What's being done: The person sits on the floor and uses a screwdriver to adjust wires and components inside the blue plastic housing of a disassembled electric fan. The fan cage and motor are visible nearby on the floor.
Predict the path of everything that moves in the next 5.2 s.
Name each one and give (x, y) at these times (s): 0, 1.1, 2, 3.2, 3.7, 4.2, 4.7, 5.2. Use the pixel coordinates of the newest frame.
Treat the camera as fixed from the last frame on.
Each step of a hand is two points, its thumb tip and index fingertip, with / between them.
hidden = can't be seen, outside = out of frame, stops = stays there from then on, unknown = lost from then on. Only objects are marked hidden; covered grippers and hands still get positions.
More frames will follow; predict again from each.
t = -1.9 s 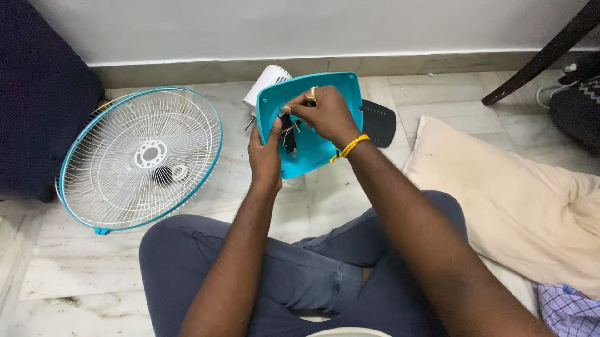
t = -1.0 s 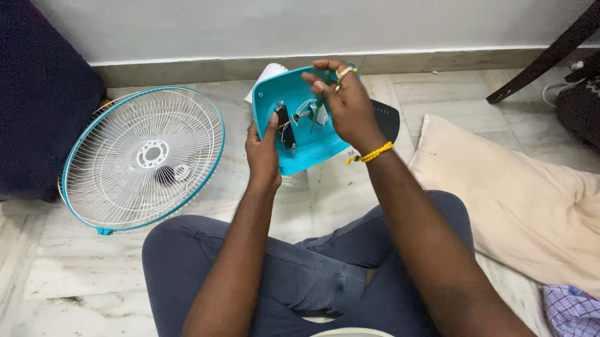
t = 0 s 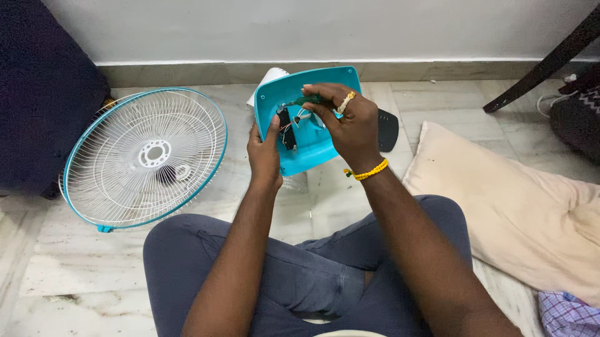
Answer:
right hand: (308, 103)/(309, 88) (305, 105)/(302, 85) (301, 106)/(297, 86) (291, 114)/(291, 100) (287, 112)/(294, 109) (286, 113)/(290, 108) (286, 114)/(288, 108) (287, 112)/(284, 102)

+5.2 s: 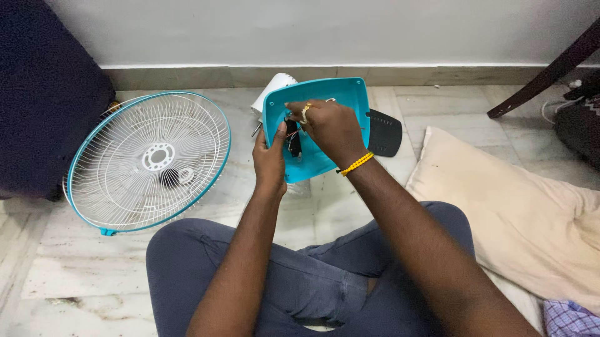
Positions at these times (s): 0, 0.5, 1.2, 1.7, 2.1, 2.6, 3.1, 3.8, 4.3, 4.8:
green screwdriver: (316, 113) (315, 113) (315, 114) (314, 115) (315, 117) (314, 116) (338, 84) (319, 115) stops
right hand: (292, 117)/(289, 107) (292, 118)/(288, 108) (300, 115)/(292, 113) (300, 119)/(291, 113) (292, 120)/(297, 116) (291, 119)/(295, 114) (329, 90)/(336, 73) (313, 120)/(317, 104) (310, 118)/(321, 106) (304, 121)/(320, 108)

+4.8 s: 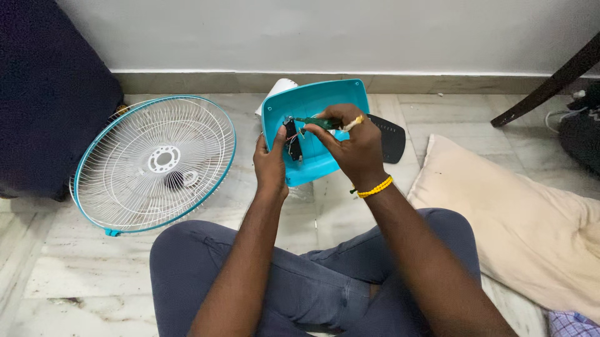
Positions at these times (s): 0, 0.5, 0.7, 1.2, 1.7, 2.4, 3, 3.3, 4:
right hand: (308, 127)/(324, 115) (311, 126)/(304, 95) (306, 134)/(302, 121) (305, 140)/(302, 127) (310, 135)/(305, 120) (314, 132)/(311, 119) (314, 131)/(311, 116) (317, 133)/(308, 119) (314, 133)/(307, 122)

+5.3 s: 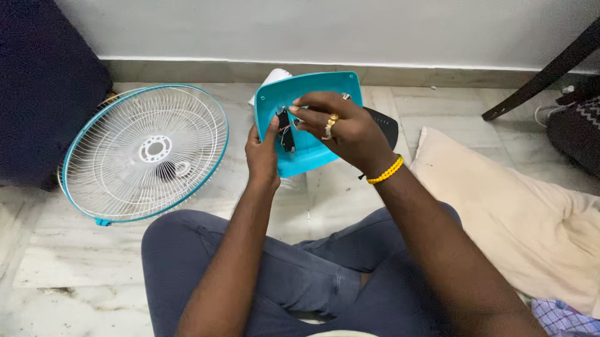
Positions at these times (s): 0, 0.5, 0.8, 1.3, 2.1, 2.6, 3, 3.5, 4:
right hand: (302, 127)/(296, 114) (311, 119)/(297, 110) (306, 122)/(298, 111) (305, 126)/(300, 113) (312, 112)/(301, 106) (313, 122)/(297, 110) (318, 115)/(303, 108) (306, 125)/(303, 112) (304, 128)/(301, 113)

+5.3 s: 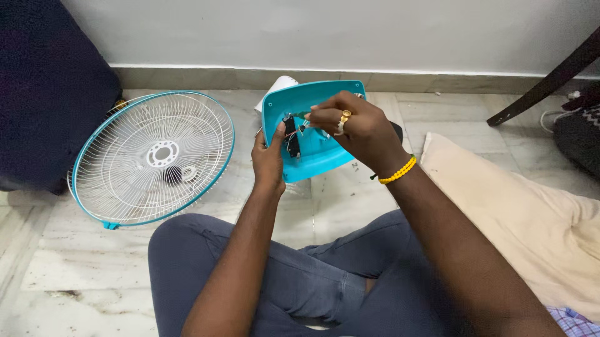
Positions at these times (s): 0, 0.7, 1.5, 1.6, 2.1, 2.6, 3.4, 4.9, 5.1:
right hand: (317, 125)/(309, 115) (318, 125)/(311, 119) (329, 123)/(316, 117) (330, 122)/(318, 119) (323, 124)/(311, 117) (324, 118)/(316, 111) (322, 120)/(315, 111) (317, 128)/(307, 120) (317, 127)/(306, 113)

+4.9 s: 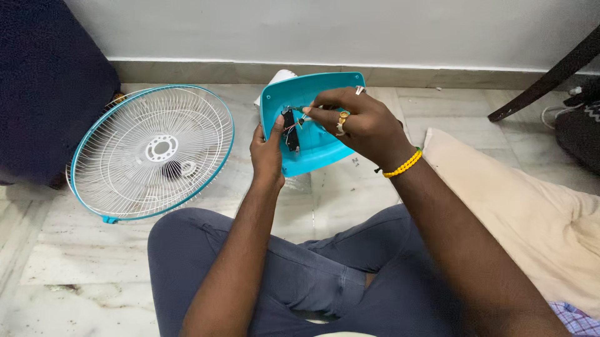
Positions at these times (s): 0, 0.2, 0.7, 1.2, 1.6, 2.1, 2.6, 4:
right hand: (317, 121)/(307, 113) (317, 120)/(306, 106) (325, 112)/(303, 105) (311, 124)/(303, 116) (319, 117)/(301, 113) (325, 114)/(308, 111) (316, 125)/(309, 113) (333, 119)/(318, 117)

